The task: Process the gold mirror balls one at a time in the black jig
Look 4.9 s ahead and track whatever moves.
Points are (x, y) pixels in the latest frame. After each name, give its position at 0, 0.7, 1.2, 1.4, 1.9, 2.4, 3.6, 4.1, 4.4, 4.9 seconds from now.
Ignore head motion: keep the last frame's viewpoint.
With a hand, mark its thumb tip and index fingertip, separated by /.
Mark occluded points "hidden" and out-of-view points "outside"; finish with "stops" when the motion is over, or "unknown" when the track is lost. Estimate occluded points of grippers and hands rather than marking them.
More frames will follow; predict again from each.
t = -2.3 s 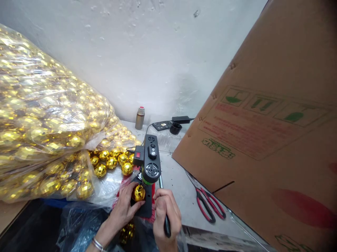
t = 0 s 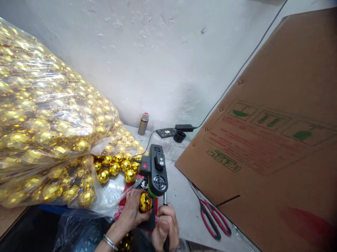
gold mirror ball: (130, 176) (130, 176) (130, 176) (131, 178) (121, 180) (138, 198) (144, 204) (144, 202) stops
right hand: (164, 223)/(153, 228) (170, 212)/(160, 225) (169, 212)/(160, 222) (170, 212)/(161, 222) (171, 210)/(164, 223) (173, 205)/(167, 220) (168, 218)/(158, 227) (167, 218)/(157, 225) (166, 217)/(157, 223) (161, 220)/(151, 223)

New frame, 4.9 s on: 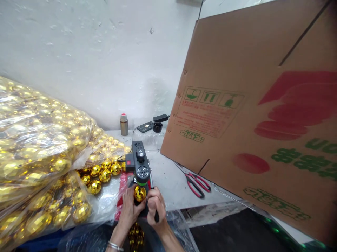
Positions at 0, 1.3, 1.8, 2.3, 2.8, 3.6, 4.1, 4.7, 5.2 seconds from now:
gold mirror ball: (95, 186) (111, 190) (134, 192) (140, 194) (139, 194) (140, 195) (137, 213) hidden hidden
gold mirror ball: (105, 176) (105, 176) (105, 176) (105, 176) (105, 176) (105, 176) (105, 176) (105, 176) (117, 178)
left hand: (143, 199)/(137, 187) (110, 186)/(109, 183) (137, 195)/(132, 184) (143, 201)/(138, 188) (144, 202)/(138, 190) (144, 201)/(139, 190) (139, 219)/(136, 204) (118, 196)/(121, 197) (120, 176)/(116, 173)
right hand: (153, 202)/(146, 207) (154, 189)/(151, 201) (155, 191)/(151, 202) (155, 193)/(151, 204) (156, 198)/(150, 206) (155, 201)/(150, 208) (156, 184)/(152, 195) (156, 189)/(151, 200) (157, 187)/(152, 199)

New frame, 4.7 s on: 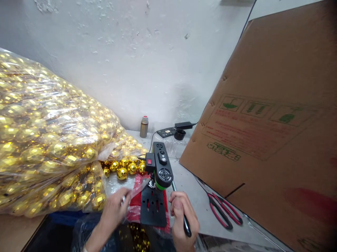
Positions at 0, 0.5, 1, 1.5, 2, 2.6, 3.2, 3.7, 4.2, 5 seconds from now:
gold mirror ball: (122, 173) (134, 176) (150, 197) (154, 201) (154, 202) (155, 202) (154, 202) (154, 201) hidden hidden
black mini drill press with lever: (161, 172) (162, 172) (163, 172) (163, 172) (163, 174) (163, 174) (163, 175) (163, 173) (162, 172) (161, 162)
left hand: (132, 195)/(134, 196) (136, 175)/(132, 171) (152, 204)/(148, 188) (157, 209)/(153, 195) (158, 210)/(154, 196) (158, 210)/(154, 197) (158, 210)/(155, 195) (158, 208)/(154, 193) outside/(142, 234) (150, 210)/(148, 200)
right hand: (177, 200)/(169, 210) (178, 198)/(171, 209) (178, 199)/(172, 209) (178, 202)/(173, 214) (174, 210)/(168, 217) (176, 212)/(168, 219) (177, 211)/(169, 218) (177, 203)/(171, 213) (177, 200)/(172, 210) (172, 185)/(167, 192)

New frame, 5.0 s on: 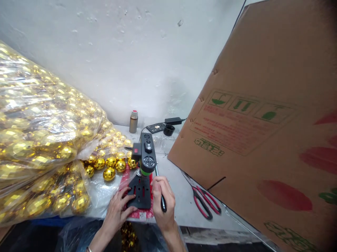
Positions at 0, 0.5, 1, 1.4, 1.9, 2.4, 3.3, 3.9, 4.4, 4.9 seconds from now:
gold mirror ball: (109, 174) (109, 174) (113, 174) (128, 186) (139, 184) (140, 184) (140, 184) (139, 187) (141, 242) hidden
left hand: (136, 206)/(135, 196) (120, 192)/(124, 187) (118, 176)/(114, 168) (132, 183)/(130, 179) (141, 189)/(139, 177) (144, 192)/(142, 179) (144, 192)/(142, 181) (142, 193)/(141, 179) (119, 166)/(118, 164) unknown

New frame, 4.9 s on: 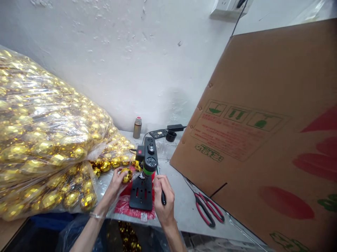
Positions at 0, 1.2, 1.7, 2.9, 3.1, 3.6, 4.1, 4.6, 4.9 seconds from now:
gold mirror ball: hidden hidden hidden hidden hidden hidden hidden (116, 160) (121, 166)
right hand: (158, 180)/(152, 189) (158, 179)/(152, 187) (158, 181)/(153, 187) (159, 188)/(152, 196) (159, 189)/(152, 195) (157, 191)/(150, 196) (159, 178)/(154, 186) (158, 183)/(152, 189) (159, 181)/(152, 189)

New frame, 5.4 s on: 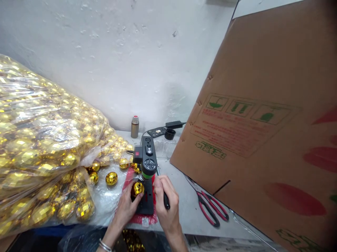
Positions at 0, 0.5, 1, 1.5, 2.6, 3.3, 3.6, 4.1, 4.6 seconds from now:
gold mirror ball: (138, 189) (143, 191) (143, 192) (144, 192) (140, 211) hidden hidden hidden hidden
gold mirror ball: (112, 179) (112, 179) (112, 179) (112, 179) (112, 179) (127, 187) (137, 190) (141, 188) (143, 190)
left hand: (141, 192)/(138, 180) (146, 197)/(142, 183) (147, 197)/(143, 185) (146, 197)/(143, 185) (143, 219)/(137, 194) (130, 185)/(128, 177) (141, 193)/(137, 182) (143, 195)/(141, 181) (144, 201)/(144, 184)
right hand: (158, 180)/(154, 192) (158, 186)/(152, 194) (157, 192)/(151, 201) (157, 194)/(151, 200) (159, 182)/(153, 191) (158, 182)/(154, 194) (158, 181)/(154, 193) (158, 184)/(153, 193) (158, 191)/(152, 200)

